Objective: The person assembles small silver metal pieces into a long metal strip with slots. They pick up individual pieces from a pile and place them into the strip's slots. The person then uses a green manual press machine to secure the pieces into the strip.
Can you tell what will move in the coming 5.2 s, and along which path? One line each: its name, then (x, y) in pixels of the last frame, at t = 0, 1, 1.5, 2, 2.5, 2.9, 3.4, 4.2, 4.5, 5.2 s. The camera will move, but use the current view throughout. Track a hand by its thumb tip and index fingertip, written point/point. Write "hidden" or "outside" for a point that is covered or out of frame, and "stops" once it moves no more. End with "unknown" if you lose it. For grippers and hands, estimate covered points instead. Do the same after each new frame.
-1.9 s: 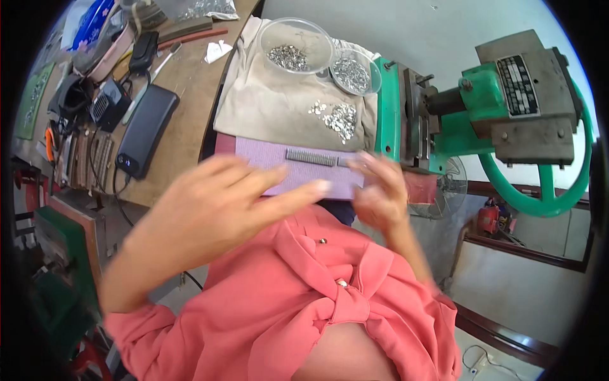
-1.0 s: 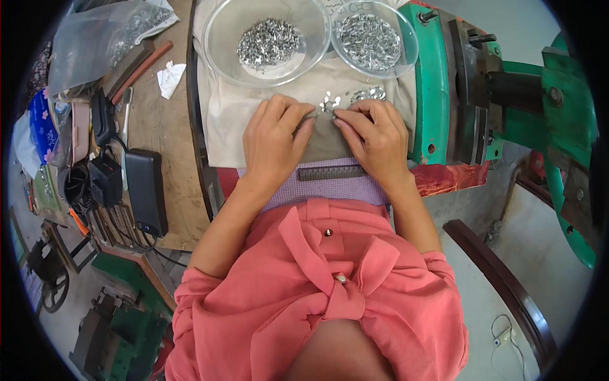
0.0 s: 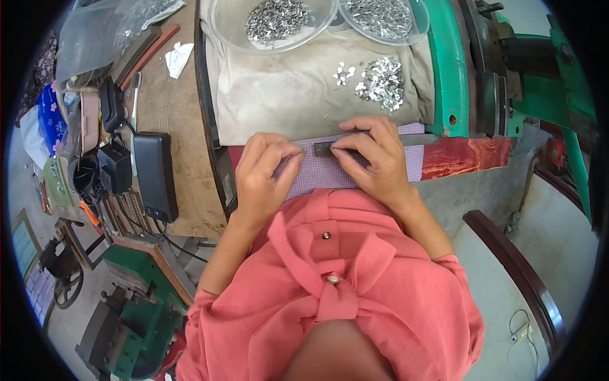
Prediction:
slotted dark metal strip: (344, 149) (337, 147) (348, 149) (352, 146) stops
left hand: (294, 155)/(293, 149) (312, 157)/(313, 150) (318, 160)/(314, 146) (324, 159)/(321, 142) (321, 155)/(320, 147) (318, 158)/(317, 147) (321, 153)/(322, 147) (326, 154)/(323, 148) (324, 152)/(322, 146) (308, 132)/(308, 123)
right hand: (339, 153)/(342, 146) (333, 155)/(332, 146) (356, 126)/(356, 116) (345, 93)/(350, 83) (350, 101)/(353, 94) (359, 105)/(358, 89) (371, 108)/(370, 97) (355, 150)/(356, 143) (354, 110)/(356, 102) (361, 142)/(362, 136)

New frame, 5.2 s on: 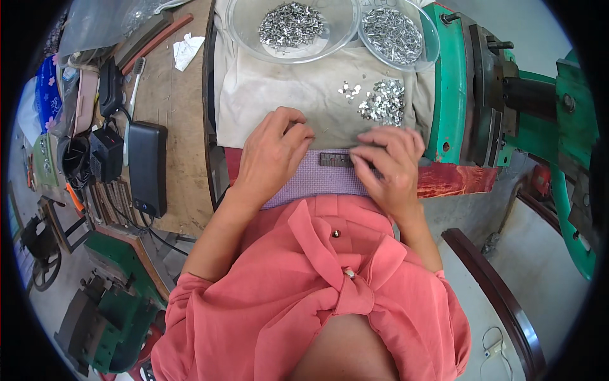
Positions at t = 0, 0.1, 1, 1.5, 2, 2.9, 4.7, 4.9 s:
slotted dark metal strip: (349, 160) (348, 161) (347, 159) (345, 159) (350, 160) (344, 161) (339, 162) (335, 163)
left hand: (304, 141)/(306, 133) (304, 140)/(304, 133) (319, 165)/(321, 158) (321, 165)/(319, 158) (329, 167)/(328, 154) (330, 172)/(332, 154) (321, 172)/(320, 156) (318, 175)/(316, 159)
right hand: (355, 158)/(357, 151) (353, 165)/(355, 158) (355, 145)/(360, 139) (345, 161)/(348, 156) (354, 100)/(358, 93) (354, 165)/(357, 159) (355, 138)/(361, 129) (346, 100)/(350, 90)

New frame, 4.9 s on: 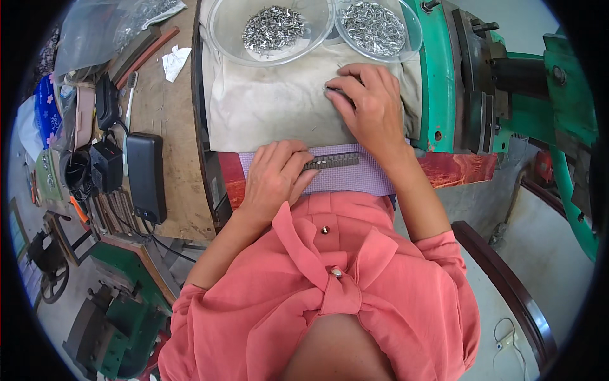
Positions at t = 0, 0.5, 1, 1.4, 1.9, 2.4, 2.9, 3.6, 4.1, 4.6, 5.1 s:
left hand: (312, 174)/(308, 158) (324, 172)/(322, 159) (325, 174)/(323, 156) (324, 175)/(322, 156) (325, 173)/(323, 158) (325, 171)/(325, 161) (286, 134)/(286, 131) (289, 128)/(285, 125) (284, 135)/(283, 131) (312, 166)/(311, 163) (327, 167)/(327, 165)
right hand: (334, 98)/(336, 87) (338, 124)/(341, 116) (341, 160)/(345, 154) (338, 166)/(342, 160) (340, 164)/(342, 156) (350, 162)/(352, 155) (350, 153)/(347, 147) (349, 153)/(350, 149) (353, 162)/(354, 154) (334, 97)/(338, 91) (350, 140)/(355, 135)

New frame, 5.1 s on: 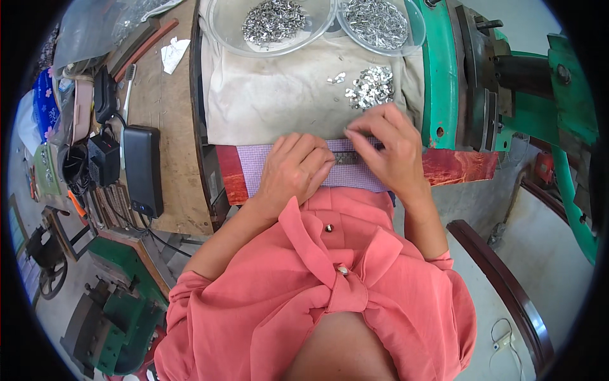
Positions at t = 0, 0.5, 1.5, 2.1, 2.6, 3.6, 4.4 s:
slotted dark metal strip: (333, 157) (331, 158) (325, 158) (318, 158) (318, 162) stops
left hand: (327, 162)/(327, 159) (330, 166)/(331, 153) (323, 165)/(322, 155) (322, 166)/(322, 156) (322, 173)/(325, 156) stops
right hand: (351, 135)/(356, 129) (353, 123)/(355, 116) (342, 164)/(345, 157) (355, 108)/(358, 101) (354, 113)/(357, 108) (345, 151)/(349, 146) (342, 172)/(345, 164)

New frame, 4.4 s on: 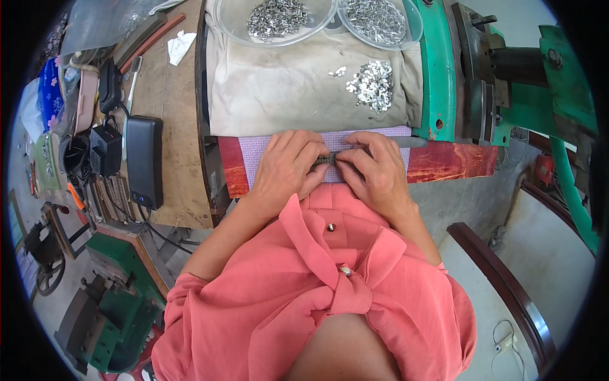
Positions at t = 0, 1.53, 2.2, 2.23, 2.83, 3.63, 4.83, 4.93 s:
left hand: (322, 166)/(322, 153) (285, 121)/(287, 110) (294, 122)/(299, 114) (294, 121)/(299, 114) (300, 134)/(299, 126) (320, 162)/(319, 155) (328, 161)/(329, 157) (326, 162)/(327, 155)
right hand: (342, 165)/(345, 156) (321, 123)/(325, 116) (375, 61)/(382, 55) (382, 50)/(388, 44) (361, 155)/(363, 147) (343, 165)/(345, 158) stops

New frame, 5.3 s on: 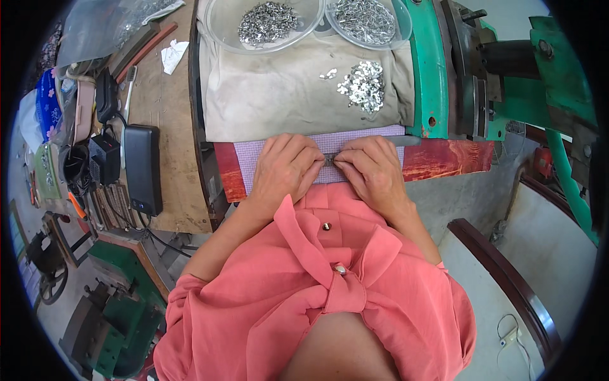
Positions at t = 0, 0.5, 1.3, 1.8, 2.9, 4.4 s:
slotted dark metal strip: (324, 159) (310, 161) (307, 162) (307, 161) (321, 135) (316, 136)
left hand: (317, 163)/(317, 158) (304, 171)/(300, 156) (298, 172)/(293, 159) (296, 171)/(292, 158) (290, 147)/(292, 132) (291, 149)/(287, 114)
right hand: (341, 164)/(343, 157) (330, 166)/(331, 158) (329, 171)/(320, 163) (331, 175)/(319, 162) (346, 148)/(348, 129) (354, 22)/(351, 18)

